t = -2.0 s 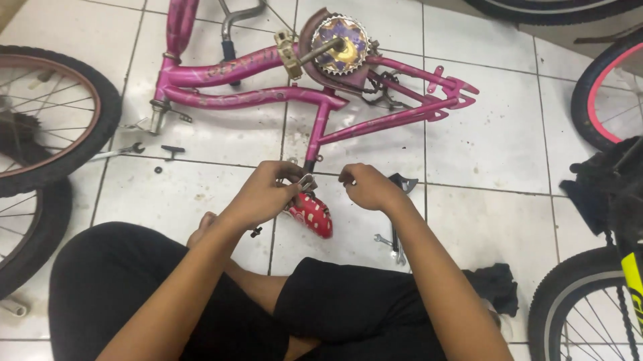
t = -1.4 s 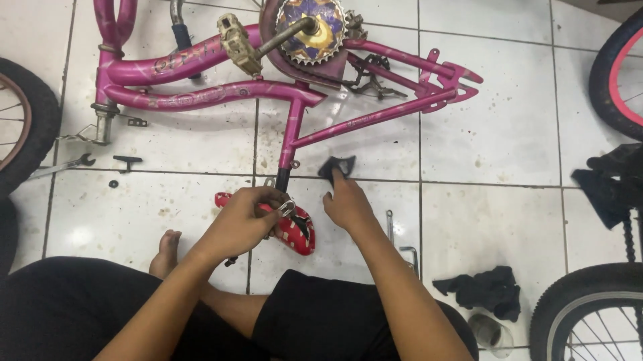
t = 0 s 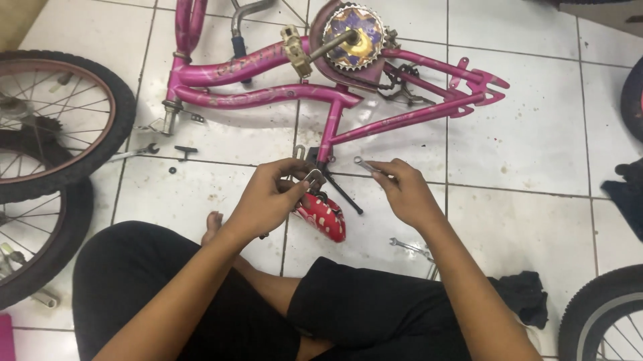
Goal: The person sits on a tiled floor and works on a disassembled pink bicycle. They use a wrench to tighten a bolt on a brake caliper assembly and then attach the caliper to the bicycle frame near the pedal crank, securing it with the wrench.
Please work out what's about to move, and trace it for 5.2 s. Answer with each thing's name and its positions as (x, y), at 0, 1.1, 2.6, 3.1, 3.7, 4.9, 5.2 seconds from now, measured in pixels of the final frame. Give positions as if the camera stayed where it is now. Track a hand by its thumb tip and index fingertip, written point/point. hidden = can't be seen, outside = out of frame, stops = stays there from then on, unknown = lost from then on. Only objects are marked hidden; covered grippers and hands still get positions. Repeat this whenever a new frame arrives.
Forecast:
silver combination wrench: (376, 169) (322, 182) (332, 177) (322, 183) (319, 187) (323, 185) (323, 184)
right hand: (379, 173)/(371, 166) (330, 184)/(324, 181) (323, 184)/(331, 179) (315, 188)/(319, 172) (315, 191)/(315, 178) (318, 183)/(329, 183) (322, 181)/(334, 181)

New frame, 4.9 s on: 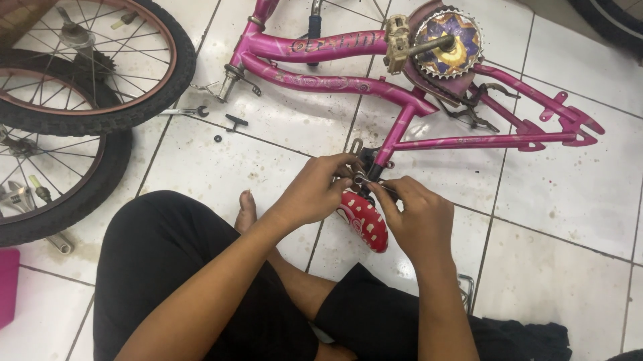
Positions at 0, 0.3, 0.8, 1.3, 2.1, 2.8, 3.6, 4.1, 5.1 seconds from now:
metal brake caliper: (355, 176) (353, 177) (352, 175) (346, 175) (355, 175) (350, 163) (356, 177) (354, 174) (349, 170)
left hand: (348, 184)/(359, 166) (351, 184)/(363, 166) (355, 180)/(365, 166) (348, 170)/(354, 168) (359, 177)/(374, 172) (353, 168)/(363, 157) (356, 184)/(374, 171) (363, 181)/(376, 180) (352, 161)/(370, 166)
right hand: (374, 185)/(385, 187) (380, 184)/(392, 186) (379, 184)/(387, 195) (363, 197)/(375, 185) (382, 186)/(385, 186) (374, 183)/(370, 196) (385, 189)/(386, 186) (387, 195)/(387, 191) (373, 179)/(380, 195)

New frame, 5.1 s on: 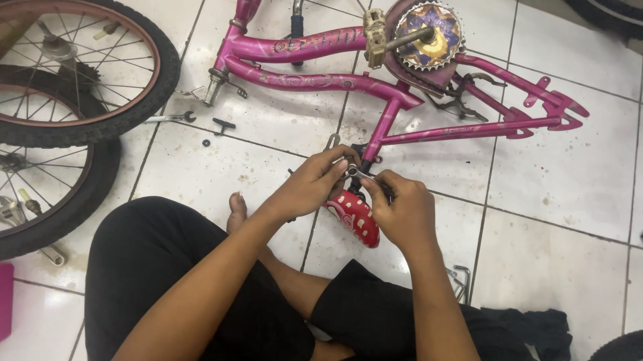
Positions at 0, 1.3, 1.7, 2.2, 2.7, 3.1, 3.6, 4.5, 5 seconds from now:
metal brake caliper: (340, 168) (339, 184) (342, 177) (343, 177) (343, 176) (347, 177) (342, 188) (342, 187) (339, 182)
silver combination wrench: (375, 180) (358, 192) (382, 182) (375, 182) (380, 182) (388, 183) (393, 179) (392, 185) (390, 171)
left hand: (342, 160)/(360, 164) (338, 198)/(362, 172) (345, 192)/(356, 168) (347, 194)/(360, 168) (346, 181)/(362, 171) (350, 182)/(366, 176) (351, 179)/(366, 174) (343, 191)/(369, 175) (349, 169)/(362, 168)
right hand: (364, 176)/(372, 191) (347, 197)/(357, 170) (371, 185)/(373, 188) (369, 173)/(375, 188) (369, 176)/(383, 181) (368, 177)/(384, 179) (360, 193)/(383, 178) (356, 198)/(390, 186) (361, 188)/(388, 163)

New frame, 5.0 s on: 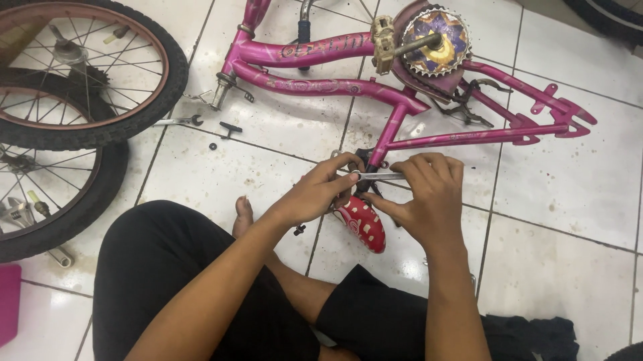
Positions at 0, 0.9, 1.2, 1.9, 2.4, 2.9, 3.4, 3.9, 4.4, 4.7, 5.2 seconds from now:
silver combination wrench: (394, 176) (397, 189) (393, 186) (406, 168) (397, 176) (399, 186) (395, 187) (392, 188) (392, 189) (387, 187) (383, 188)
left hand: (354, 174)/(366, 173) (360, 183)/(375, 180) (359, 181)/(375, 177) (358, 171)/(366, 172) (356, 175)/(363, 176) (357, 180)/(365, 182) (354, 183)/(368, 182) (359, 181)/(372, 183) (366, 181)/(370, 183) (359, 177)/(366, 180) (356, 183)/(363, 181)
right hand: (365, 193)/(392, 168) (357, 205)/(404, 194) (353, 203)/(397, 191) (392, 189)/(419, 135) (451, 153)/(431, 174) (415, 166)/(409, 182) (377, 196)/(399, 191) (362, 198)/(397, 193) (354, 205)/(401, 197) (358, 195)/(389, 192) (356, 200)/(387, 193)

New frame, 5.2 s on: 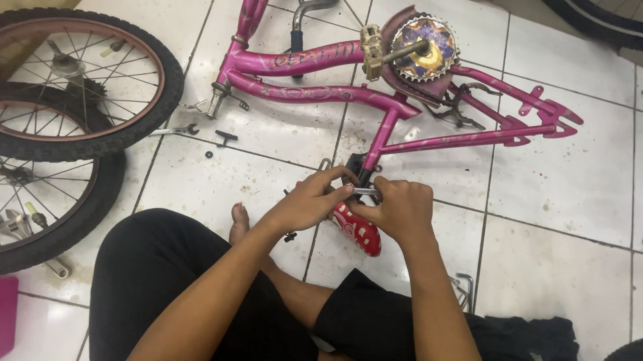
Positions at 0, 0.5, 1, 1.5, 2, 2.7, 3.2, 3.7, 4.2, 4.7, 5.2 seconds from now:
metal brake caliper: (334, 188) (334, 184) (334, 182) (319, 175) (324, 171) (329, 174) (339, 175) (247, 167) (214, 169) (194, 169) (194, 167)
silver combination wrench: (374, 192) (373, 190) (372, 190) (379, 184) (408, 204) (389, 211) (392, 217) stops
black T-shaped brake pad: (226, 137) (226, 137) (226, 137) (226, 137) (226, 137) (226, 137) (226, 137) (226, 137) (226, 137) (232, 151) (240, 164)
left hand: (347, 187)/(354, 185) (345, 183)/(353, 180) (341, 180)/(351, 175) (327, 170)/(338, 166) (330, 175)/(342, 156) (337, 181)/(344, 160) (353, 181)/(362, 160) (218, 162)/(227, 135) (218, 178)/(222, 176) (200, 164)/(209, 176) (196, 166)/(201, 173)
right hand: (348, 204)/(379, 196) (340, 207)/(378, 193) (349, 199)/(374, 194) (363, 178)/(383, 187) (403, 202)/(404, 198) (392, 203)/(400, 203) (346, 190)/(356, 170) (277, 168)/(276, 158) (231, 187)/(228, 177) (251, 163)/(238, 144) (248, 173)/(248, 171)

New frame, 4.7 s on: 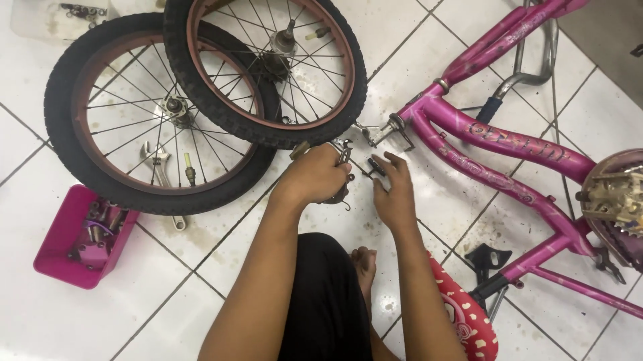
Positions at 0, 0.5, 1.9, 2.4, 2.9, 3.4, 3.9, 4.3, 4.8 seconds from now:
metal brake caliper: (334, 168) (330, 165) (411, 223) (437, 238) (437, 238) (461, 244) (456, 240) (451, 235) (471, 276)
black T-shaped brake pad: (376, 167) (368, 177) (494, 257) (508, 293) (509, 293) (525, 298) (503, 292) (493, 303) (488, 288)
left hand: (344, 169)/(342, 180) (336, 166)/(332, 171) (441, 257)/(435, 268) (474, 279)/(461, 277) (471, 280)/(457, 277) (462, 288)/(458, 285) (441, 279)/(444, 283) (432, 272)/(437, 278) (457, 284)/(471, 262)
right hand: (377, 181)/(373, 155) (361, 183)/(361, 180) (483, 256)/(493, 240) (490, 296)/(511, 281) (489, 290)/(508, 280) (517, 303)/(528, 287) (496, 291)/(494, 282) (468, 306)/(481, 289) (487, 287)/(479, 273)

